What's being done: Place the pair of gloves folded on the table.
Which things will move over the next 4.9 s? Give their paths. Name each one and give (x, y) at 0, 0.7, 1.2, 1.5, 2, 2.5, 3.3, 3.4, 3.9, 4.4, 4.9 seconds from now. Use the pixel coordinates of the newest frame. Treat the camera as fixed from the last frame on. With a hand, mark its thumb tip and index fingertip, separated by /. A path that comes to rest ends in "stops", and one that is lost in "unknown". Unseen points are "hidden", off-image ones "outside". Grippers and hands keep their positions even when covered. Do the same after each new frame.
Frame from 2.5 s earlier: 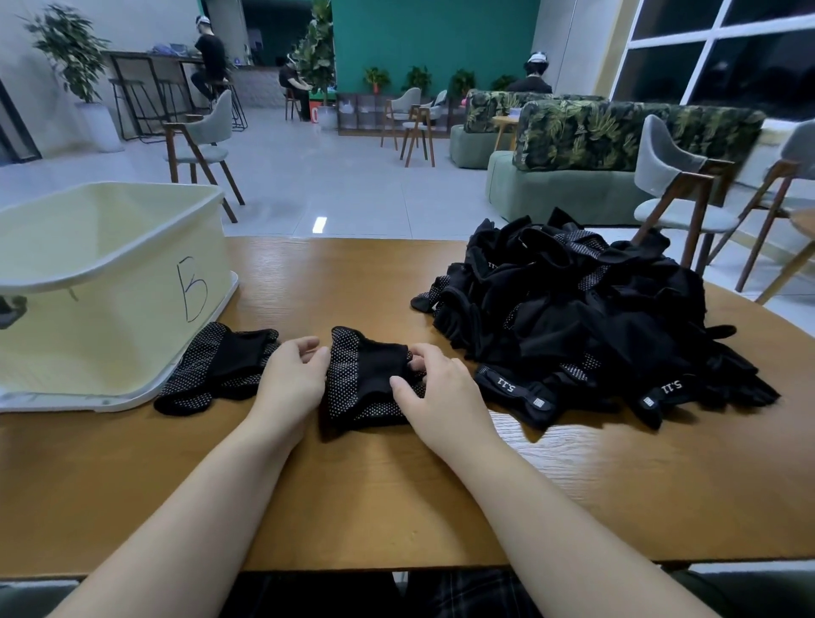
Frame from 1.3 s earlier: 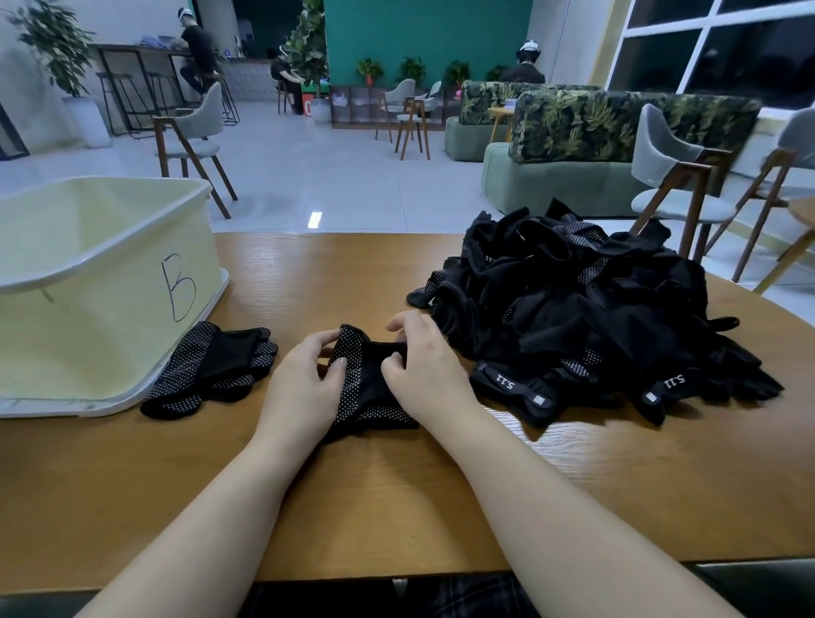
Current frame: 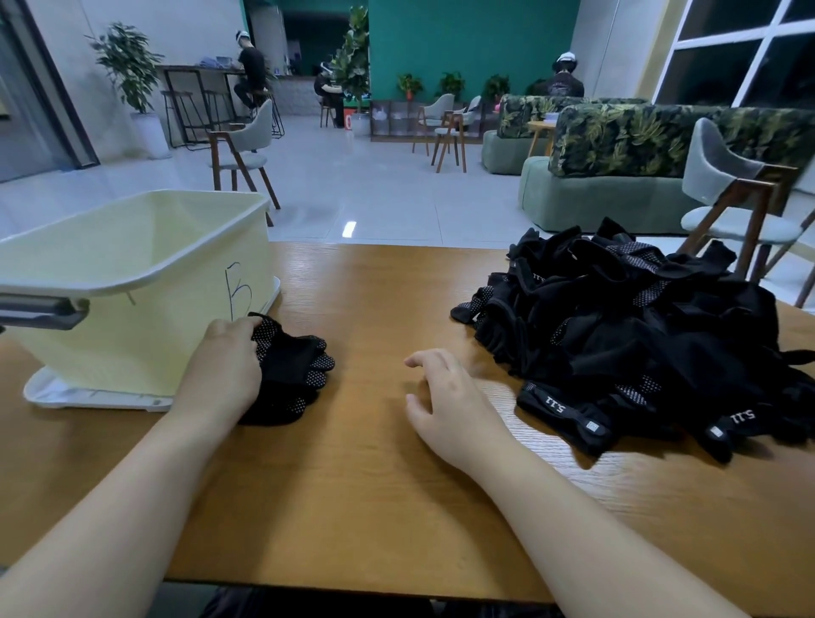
black grip glove: hidden hidden hidden hidden hidden hidden hidden (604, 347) (602, 357) (559, 369) (533, 393)
left hand: (248, 344)/(254, 322) (305, 383)/(296, 333) (304, 375)/(298, 332) (301, 395)/(301, 335) (285, 368)/(292, 340) (295, 407)/(298, 338) (442, 456)/(449, 389) (453, 459)/(459, 389) (476, 456)/(483, 388) (477, 441)/(488, 370) (472, 405)/(487, 397)
right hand: (406, 388)/(403, 354) (407, 394)/(401, 364) (408, 396)/(400, 369) (408, 397)/(400, 371) (357, 395)/(349, 370) (328, 385)/(318, 350) (551, 425)/(544, 394) (558, 418)/(553, 390) (571, 389)/(571, 364) (521, 422)/(499, 387) (506, 431)/(509, 395)

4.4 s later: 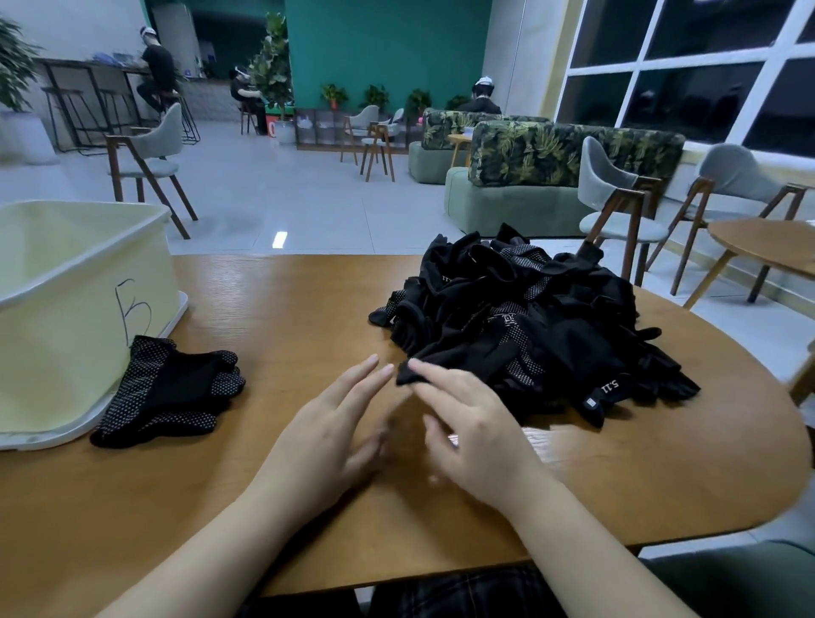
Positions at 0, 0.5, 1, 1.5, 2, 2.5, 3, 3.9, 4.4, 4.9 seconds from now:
black grip glove: (448, 359) (422, 382) (362, 360) (343, 403) (340, 432) (343, 449) stops
black dotted glove with white logo: (516, 347) (516, 347) (516, 347) (516, 347) (516, 347) (516, 347) (516, 347) (465, 317) (363, 356) (330, 349)
left hand: (386, 435)/(394, 367) (380, 401)/(392, 392) (349, 386)/(355, 377) (338, 477)/(351, 465) (344, 498)/(360, 480) (341, 483)/(375, 458) (340, 484)/(379, 434) (336, 484)/(378, 453) (339, 372)/(350, 344) (301, 332)/(312, 293)
right hand: (426, 412)/(406, 382) (410, 421)/(415, 388) (385, 381)/(372, 369) (386, 432)/(373, 424) (444, 390)/(427, 391) (542, 384)/(529, 366) (539, 378)/(548, 348) (470, 338)/(464, 305) (381, 368)/(371, 325) (389, 328)/(396, 344)

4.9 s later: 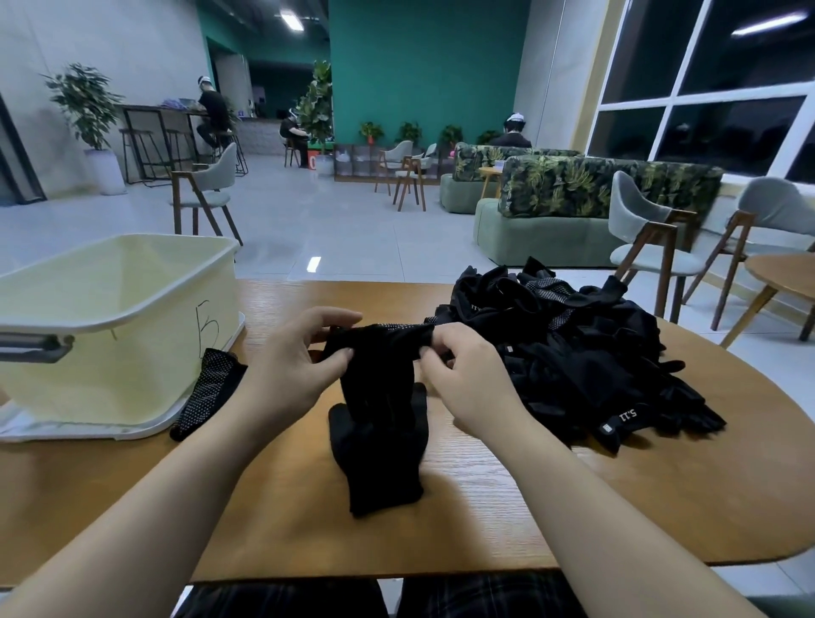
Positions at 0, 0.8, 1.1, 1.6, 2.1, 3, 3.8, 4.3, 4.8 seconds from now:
black dotted glove with white logo: (379, 363) (364, 352) (455, 333) (506, 437) (494, 435) stops
black dotted glove with white logo: hidden hidden hidden hidden (547, 296) (532, 275) (367, 365) (394, 389) (380, 361)
left hand: (350, 349)/(363, 317) (348, 302)/(356, 308) (419, 337)/(435, 324) (442, 452)/(464, 421) (415, 458)/(414, 402) (416, 420)/(410, 361) (359, 320)/(341, 286) (368, 357)/(355, 315) (345, 346)/(350, 338)
right hand: (424, 349)/(429, 364) (412, 355)/(418, 311) (481, 319)/(456, 312) (529, 379)/(517, 368) (513, 321)/(518, 301) (560, 271)/(553, 232) (372, 410)/(387, 361) (399, 375)/(412, 346) (411, 360)/(416, 359)

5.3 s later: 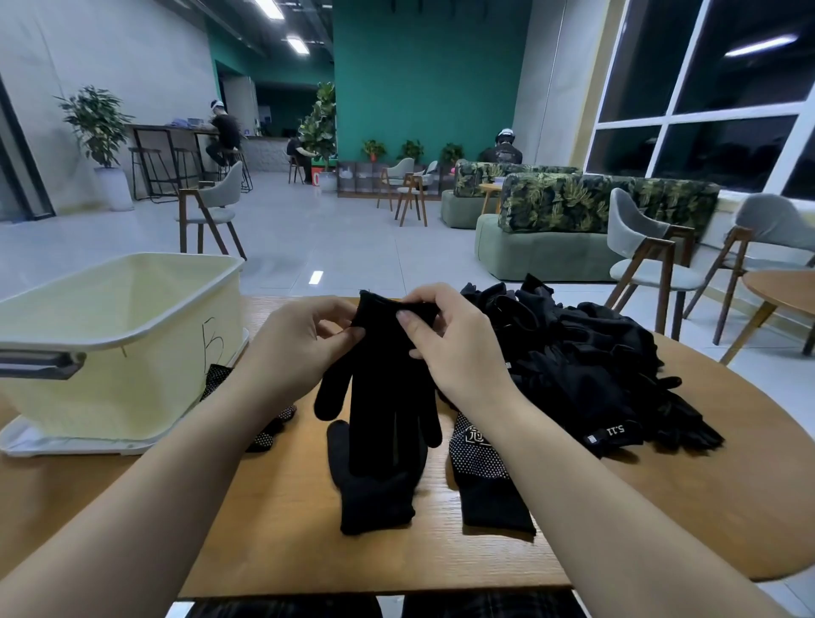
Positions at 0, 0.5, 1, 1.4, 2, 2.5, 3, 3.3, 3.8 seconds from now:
black dotted glove with white logo: (386, 376) (369, 395) (379, 444) (381, 449) (381, 456) stops
left hand: (361, 326)/(373, 322) (343, 406)/(344, 399) (349, 508)/(357, 494) (364, 524)/(363, 514) (362, 507)/(354, 507) (333, 426)/(360, 416) (353, 432)/(355, 409) (328, 424)/(350, 407) (330, 424)/(349, 408)
right hand: (400, 310)/(398, 305) (383, 410)/(382, 402) (380, 495)/(373, 487) (382, 504)/(378, 497) (406, 447)/(399, 435) (420, 414)/(406, 395) (412, 401)/(412, 390) (407, 402)/(410, 389) (390, 399)/(398, 407)

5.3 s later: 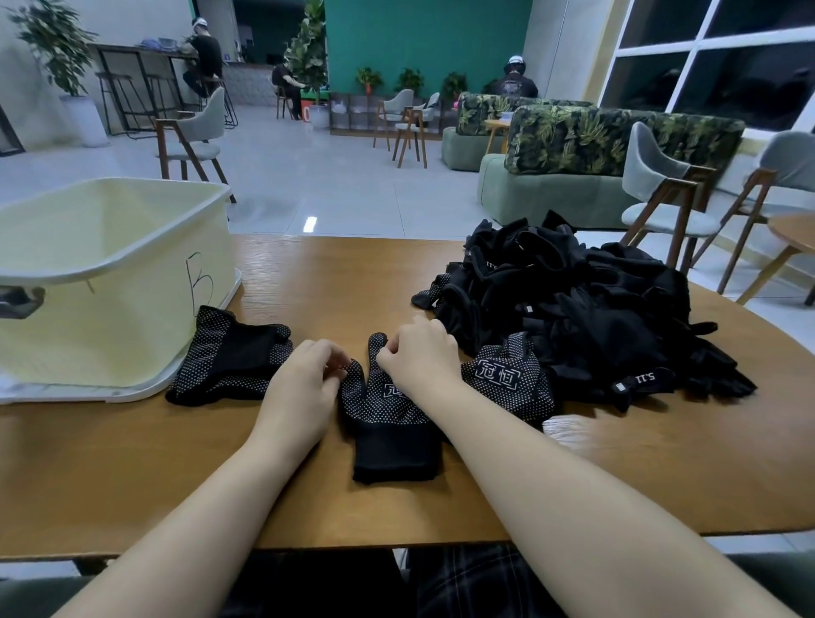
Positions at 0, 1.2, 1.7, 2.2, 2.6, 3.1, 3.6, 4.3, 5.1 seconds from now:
black dotted glove with white logo: (392, 405) (399, 400) (400, 405) (400, 405) (399, 405) (402, 396) (397, 385) (388, 368) (386, 383)
left hand: (337, 370)/(347, 363) (349, 376)/(347, 367) (348, 374)/(348, 371) (346, 359)/(352, 360) (340, 380)/(353, 373) (343, 459)/(381, 432) (366, 414)/(368, 410) (372, 366)/(361, 324) (330, 368)/(337, 343)
right hand: (387, 341)/(389, 357) (387, 472)/(383, 440) (433, 460)/(423, 456) (418, 454)/(405, 445) (422, 474)/(406, 454) (423, 431)/(414, 420) (410, 407)/(416, 412) (412, 335)/(423, 339) (408, 361)/(412, 351)

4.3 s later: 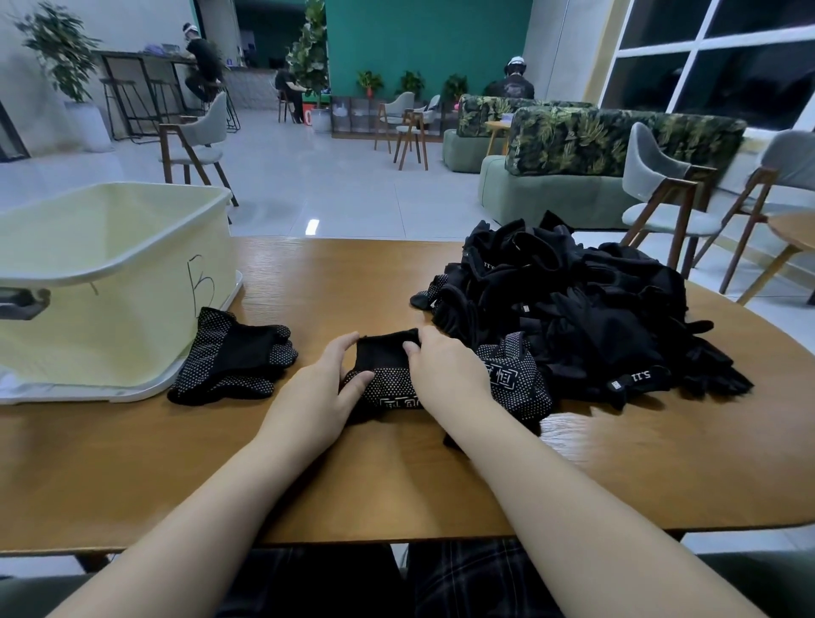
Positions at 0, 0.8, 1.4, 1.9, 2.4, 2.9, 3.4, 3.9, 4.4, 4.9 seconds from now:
black grip glove: (386, 373) (379, 387) (373, 384) (375, 380) (328, 358) (267, 341) (239, 340) (245, 340) (249, 343) (232, 345)
black dotted glove with white logo: (386, 367) (384, 382) (381, 394) (380, 392) (332, 369) (274, 352) (247, 350) (253, 348) (257, 350) (238, 353)
left hand: (369, 365)/(359, 324) (329, 367)/(335, 343) (354, 340)/(332, 312) (365, 348)/(349, 315) (317, 318)/(331, 309) (241, 316)/(256, 289) (217, 332)/(206, 299) (264, 359)/(269, 309) (276, 365)/(268, 311) (342, 385)/(349, 381)
right hand: (410, 334)/(421, 338) (406, 360)/(410, 351) (394, 367)/(405, 360) (381, 365)/(397, 298) (339, 340)/(338, 315) (297, 314)/(285, 296) (236, 300)/(240, 286) (296, 339)/(280, 312) (316, 355)/(299, 345) (405, 376)/(389, 377)

